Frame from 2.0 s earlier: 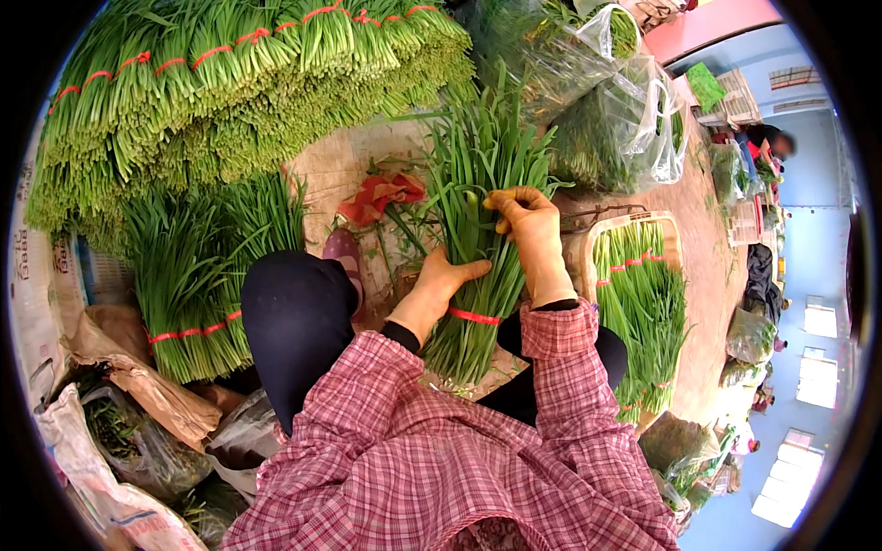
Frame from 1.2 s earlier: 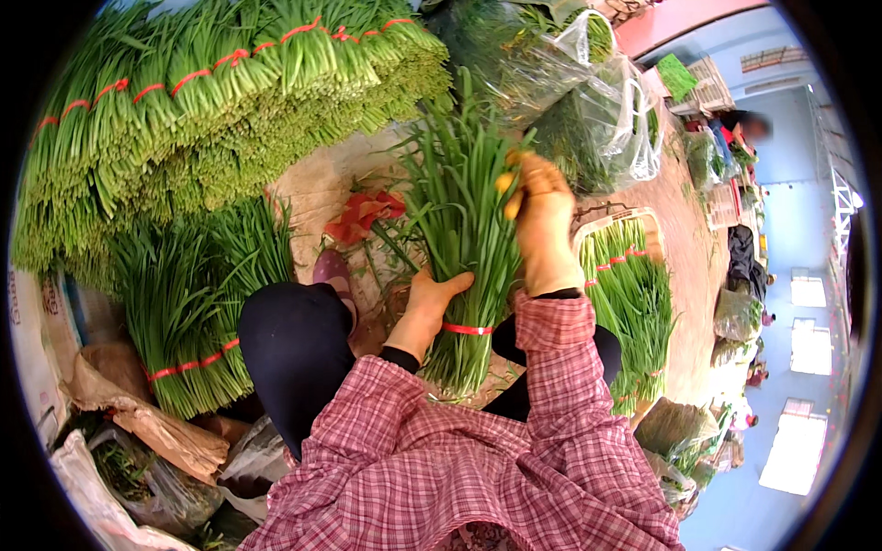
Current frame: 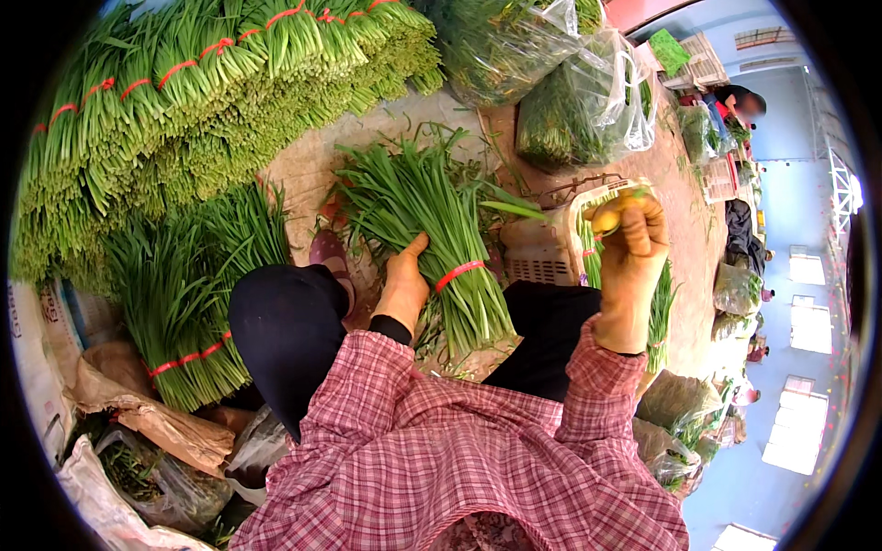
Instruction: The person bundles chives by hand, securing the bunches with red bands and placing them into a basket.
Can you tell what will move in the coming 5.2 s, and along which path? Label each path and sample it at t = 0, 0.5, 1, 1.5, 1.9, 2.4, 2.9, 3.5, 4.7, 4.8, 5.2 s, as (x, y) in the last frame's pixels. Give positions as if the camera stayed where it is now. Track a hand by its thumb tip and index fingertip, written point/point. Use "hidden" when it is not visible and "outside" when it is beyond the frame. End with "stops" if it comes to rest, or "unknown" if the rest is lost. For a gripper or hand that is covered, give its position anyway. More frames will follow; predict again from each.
chive bundle with red band: (434, 237) (459, 204) (467, 214) (463, 212) (482, 204) (469, 211) (491, 200) (476, 208) (479, 210) (479, 210) (472, 218)
left hand: (420, 235)/(427, 230) (464, 235)/(448, 220) (469, 235)/(453, 222) (446, 222)/(437, 209) (467, 224)/(453, 210) (452, 219)/(443, 205) (456, 215)/(434, 200) (463, 238)/(473, 217) (470, 242)/(462, 219) (470, 243)/(462, 220) (469, 248)/(463, 227)
right hand: (612, 207)/(611, 194) (475, 196)/(492, 177) (486, 202)/(493, 188) (534, 197)/(552, 188) (500, 178)/(524, 157) (550, 211)/(550, 210) (507, 247)/(518, 221) (514, 238)/(558, 196) (500, 164)/(505, 153) (507, 157)/(507, 153) (500, 185)/(495, 147)

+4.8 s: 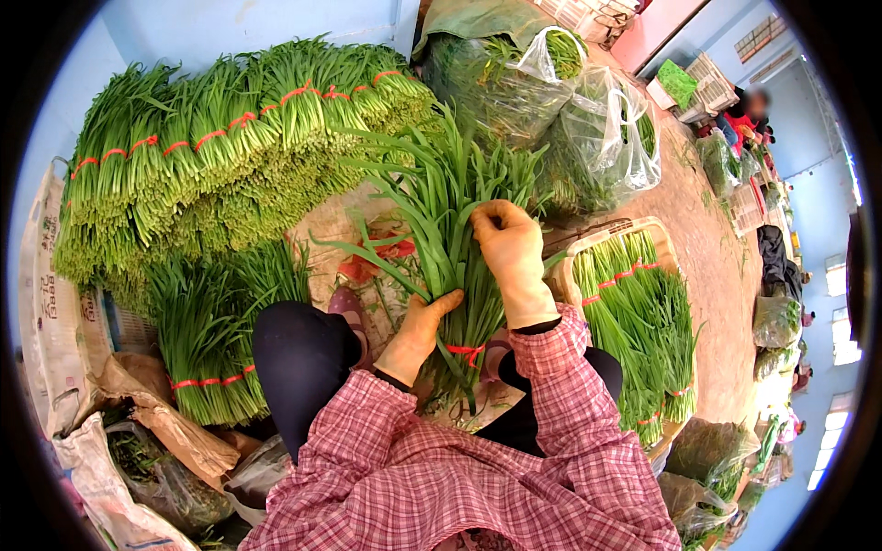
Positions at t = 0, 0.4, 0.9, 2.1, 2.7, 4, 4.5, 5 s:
chive bundle with red band: (462, 262) (462, 271) (455, 278) (498, 314) (500, 334) (417, 299) (449, 324) (469, 340)
red cloth: (375, 259) (375, 259) (375, 259) (375, 259) (375, 259) (389, 250) (424, 209) (459, 216)
left hand: (458, 294)/(453, 274) (459, 300)/(455, 280) (441, 284)/(452, 274) (455, 305)/(438, 261) (521, 287)/(514, 230) (419, 284)/(395, 276) (455, 286)/(434, 263) (452, 281)/(455, 262)
right hand: (477, 208)/(479, 205) (471, 235)/(457, 199) (502, 163)/(503, 144) (513, 294)/(550, 252) (510, 303)/(531, 254) (406, 243)/(406, 242) (452, 217)/(449, 205) (477, 227)/(482, 212)

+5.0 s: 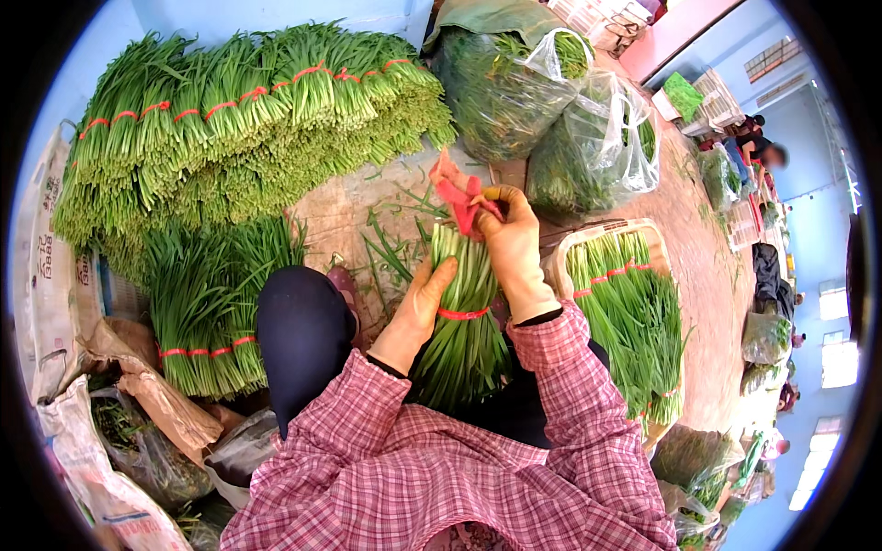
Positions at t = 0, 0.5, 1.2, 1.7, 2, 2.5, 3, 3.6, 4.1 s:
chive bundle with red band: (462, 320) (457, 320) (468, 316) (464, 313) (461, 320) (464, 309) (474, 305) (469, 303) (466, 315)
red cloth: (460, 196) (465, 192) (477, 186) (488, 197) (494, 195) (505, 218) (493, 199) (495, 194) (496, 206)
left hand: (450, 258)/(453, 243) (464, 268)/(452, 241) (467, 269)/(457, 237) (469, 260)/(459, 236) (480, 274)/(468, 248) (473, 260)/(464, 232) (473, 262)/(450, 224) (463, 260)/(445, 224) (470, 263)/(465, 237)
right hand: (477, 208)/(482, 195) (482, 207)/(485, 193) (490, 200)/(498, 190) (497, 215)/(497, 202) (499, 211)/(506, 196) (520, 222)/(520, 211) (501, 219)/(506, 209) (510, 211)/(509, 205) (507, 224)/(503, 203)

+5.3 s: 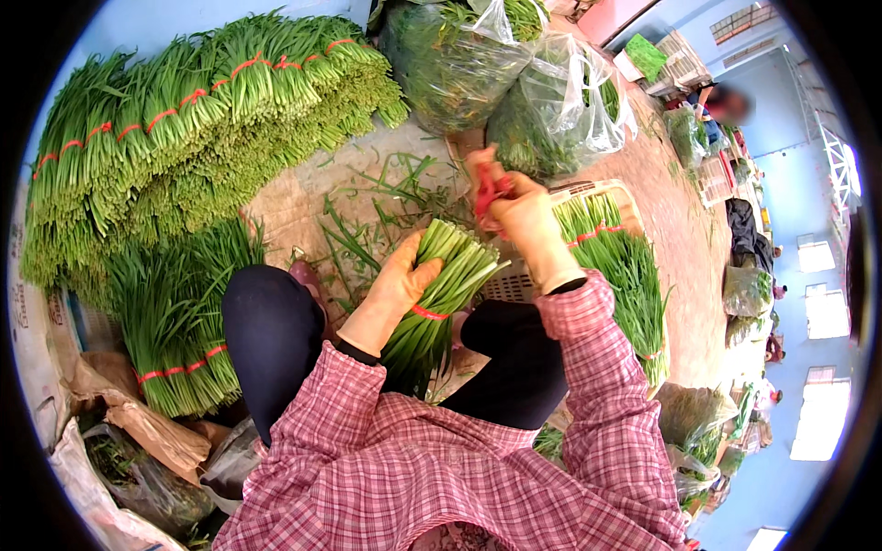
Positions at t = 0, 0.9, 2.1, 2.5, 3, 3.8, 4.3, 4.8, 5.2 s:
chive bundle with red band: (434, 309) (432, 315) (416, 303) (420, 281) (414, 291) (455, 288) (428, 215) (525, 192) (599, 230)
red cloth: (488, 189) (487, 206) (513, 207) hidden hidden hidden hidden (526, 335) hidden
left hand: (440, 259)/(439, 227) (442, 280)/(448, 249) (416, 269)/(419, 228) (422, 239)/(397, 180) (404, 224)/(409, 211) (353, 263)/(384, 305) (414, 248)/(446, 229) (499, 254)/(529, 223) (575, 216)/(593, 215)
right hand: (476, 205)/(479, 193) (479, 226)/(477, 223) (495, 220)/(501, 203) (408, 295)/(427, 219) (408, 297)/(433, 229) (443, 292)/(478, 222) (567, 293)/(563, 252) (587, 300)/(578, 246) (609, 348)/(622, 302)

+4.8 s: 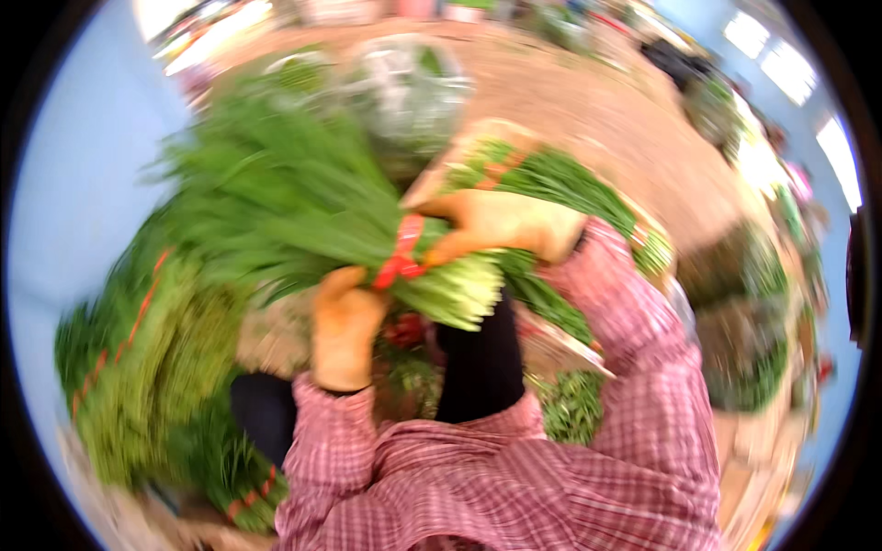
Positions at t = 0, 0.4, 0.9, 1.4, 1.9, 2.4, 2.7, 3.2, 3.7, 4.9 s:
chive bundle with red band: (338, 220) (412, 189) (572, 217) (563, 210) (563, 211) (569, 216) stops
left hand: (332, 288)/(352, 242) (399, 197)/(425, 178) (504, 205)/(496, 203) (602, 263)/(626, 220) (572, 257)/(587, 210) (547, 172)/(540, 163) (513, 138)/(509, 139) (551, 168)/(542, 157) (526, 137)/(522, 135) (545, 258)/(559, 217)
right hand: (428, 266)/(410, 221) (519, 281)/(513, 225) (634, 262)/(638, 230) (633, 271)/(635, 235) (631, 271)/(631, 236) (628, 281)/(634, 242) (626, 280)/(634, 241) (627, 280)/(636, 241) (628, 278)/(636, 240) (555, 192)/(564, 172)

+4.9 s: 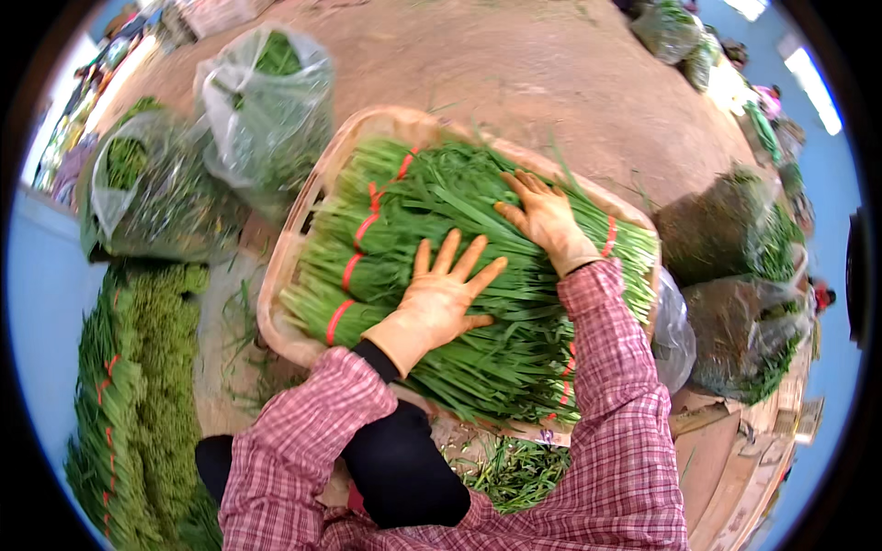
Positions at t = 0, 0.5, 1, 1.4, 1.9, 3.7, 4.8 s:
left hand: (491, 324)/(509, 264) (234, 405)/(201, 374) (127, 456)/(115, 436) (135, 447)/(125, 433) (127, 499)/(114, 500) (141, 443)/(107, 425) (119, 447)/(107, 439)
right hand: (507, 209)/(520, 174) (547, 183)/(552, 156) (208, 345)/(198, 319) (116, 382)/(107, 336) (127, 390)/(108, 364) (298, 461)/(300, 448) (299, 468)/(298, 459)

